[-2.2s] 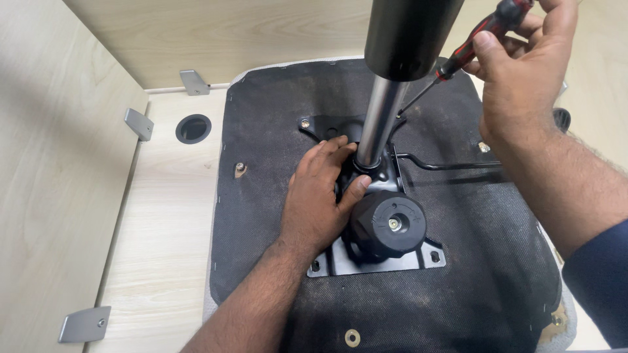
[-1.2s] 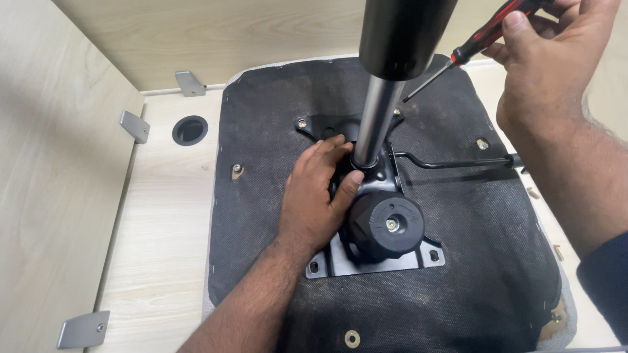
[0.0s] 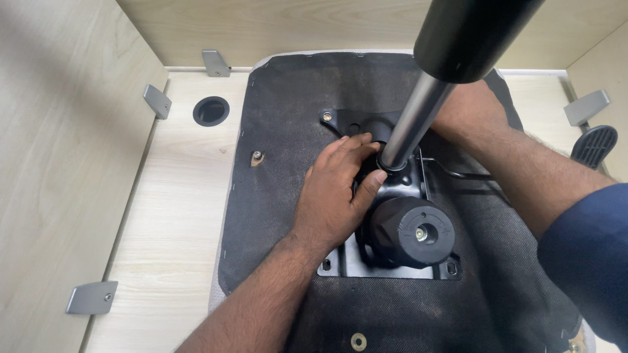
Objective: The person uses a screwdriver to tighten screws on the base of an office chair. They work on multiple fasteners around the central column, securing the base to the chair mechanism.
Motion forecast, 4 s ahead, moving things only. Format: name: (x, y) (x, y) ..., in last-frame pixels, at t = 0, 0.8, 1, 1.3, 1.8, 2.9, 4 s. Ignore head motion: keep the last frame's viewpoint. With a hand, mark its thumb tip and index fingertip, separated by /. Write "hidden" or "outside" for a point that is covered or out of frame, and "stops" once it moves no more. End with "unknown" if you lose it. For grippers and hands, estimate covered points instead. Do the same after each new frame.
red and black screwdriver: hidden (494, 132) (550, 115) outside outside outside (329, 58)
brass-coloured screw: hidden (446, 103) (512, 54) (576, 113) outside (608, 252) hidden
left hand: (384, 174)/(371, 149) (384, 174)/(372, 149) (389, 174)/(376, 148) (396, 177)/(381, 151) (396, 178)/(379, 152) (356, 155)/(356, 134) (327, 88)/(329, 83)
right hand: (419, 102)/(429, 95) (455, 91)/(465, 78) (527, 54)/(561, 25) outside outside outside (335, 27)/(330, 15)

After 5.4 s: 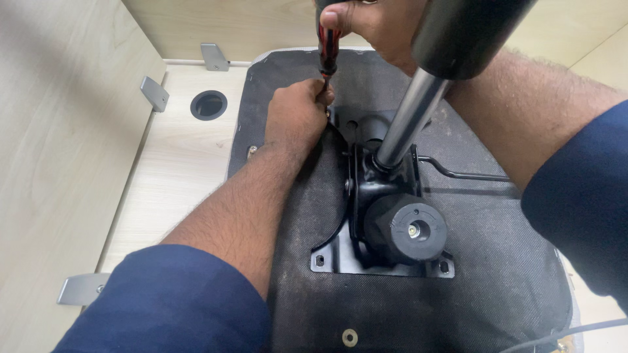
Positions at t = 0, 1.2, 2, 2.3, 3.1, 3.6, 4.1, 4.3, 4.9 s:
red and black screwdriver: (328, 57) (323, 47) (327, 34) (319, 38) (311, 45) (295, 20) (300, 35) (300, 36) (320, 9)
left hand: (330, 91)/(328, 94) (325, 43)/(321, 2) (337, 33)/outside (342, 38)/(310, 8) (308, 19)/outside outside outside (323, 26)/(312, 5) (323, 38)/(323, 19)
right hand: (329, 16)/(341, 23) outside (338, 6)/(343, 6) outside (376, 107)/(373, 83) (268, 59)/outside (263, 69)/outside (265, 71)/outside (257, 77)/outside

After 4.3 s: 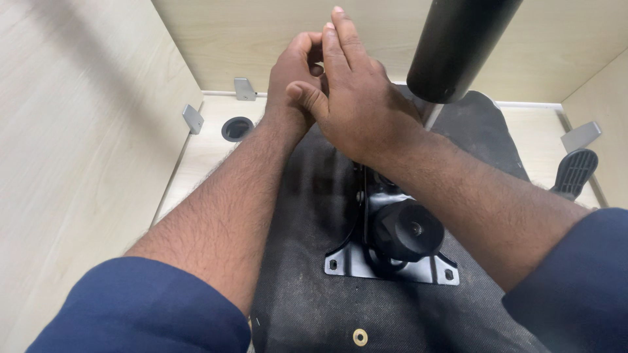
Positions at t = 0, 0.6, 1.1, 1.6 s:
red and black screwdriver: (323, 67) (340, 46) (350, 76) (344, 62)
left hand: (342, 60)/(333, 44) (342, 69)/(341, 54) (359, 70)/(350, 42) (366, 65)/(339, 56)
right hand: (295, 92)/(337, 30) (290, 96)/(326, 25) (519, 63)/(519, 50) (355, 40)/(352, 28)

